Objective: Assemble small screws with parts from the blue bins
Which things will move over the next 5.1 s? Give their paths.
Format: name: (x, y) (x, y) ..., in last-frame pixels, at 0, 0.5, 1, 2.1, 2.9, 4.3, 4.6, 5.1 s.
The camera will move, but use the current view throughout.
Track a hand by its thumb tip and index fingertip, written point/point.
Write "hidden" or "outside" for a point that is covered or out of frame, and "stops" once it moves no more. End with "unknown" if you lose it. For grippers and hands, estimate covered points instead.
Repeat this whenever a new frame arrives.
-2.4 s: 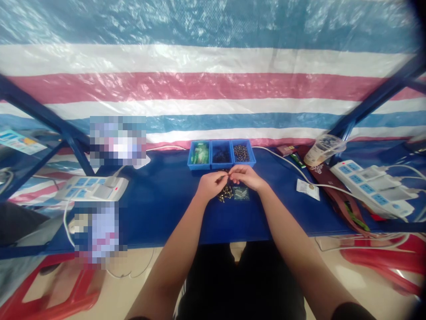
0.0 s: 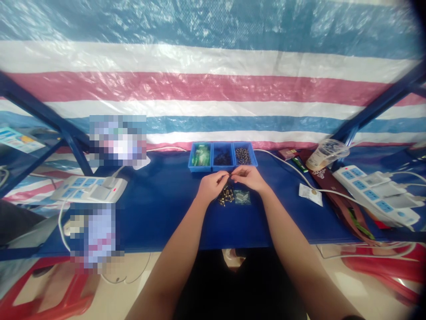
right hand: (233, 179)/(233, 175) (232, 178)/(233, 175) (232, 178)/(232, 175) (233, 177)/(233, 174) (233, 176)/(233, 175) (233, 172)/(233, 169) (234, 169)/(232, 165) (231, 174)/(233, 171)

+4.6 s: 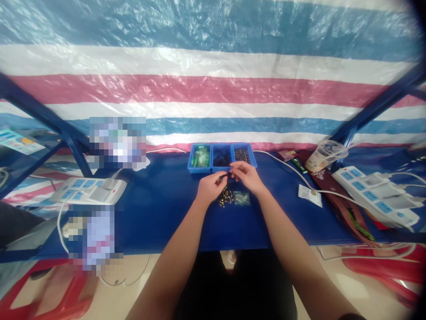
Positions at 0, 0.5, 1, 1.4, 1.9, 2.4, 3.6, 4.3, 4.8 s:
right hand: (233, 170)/(231, 166) (231, 175)/(232, 173) (231, 178)/(231, 175) stops

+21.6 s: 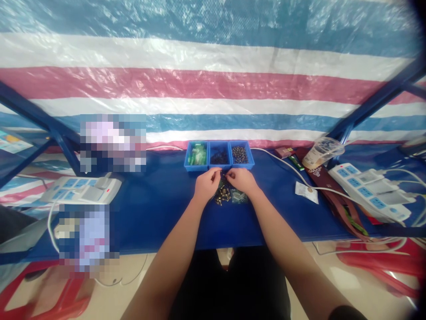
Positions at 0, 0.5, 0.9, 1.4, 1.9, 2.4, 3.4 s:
right hand: (228, 177)/(228, 178) (230, 177)/(229, 178) (225, 174)/(223, 166) (225, 171)/(228, 168) (225, 175)/(225, 172) (226, 179)/(224, 176) (228, 178)/(227, 175)

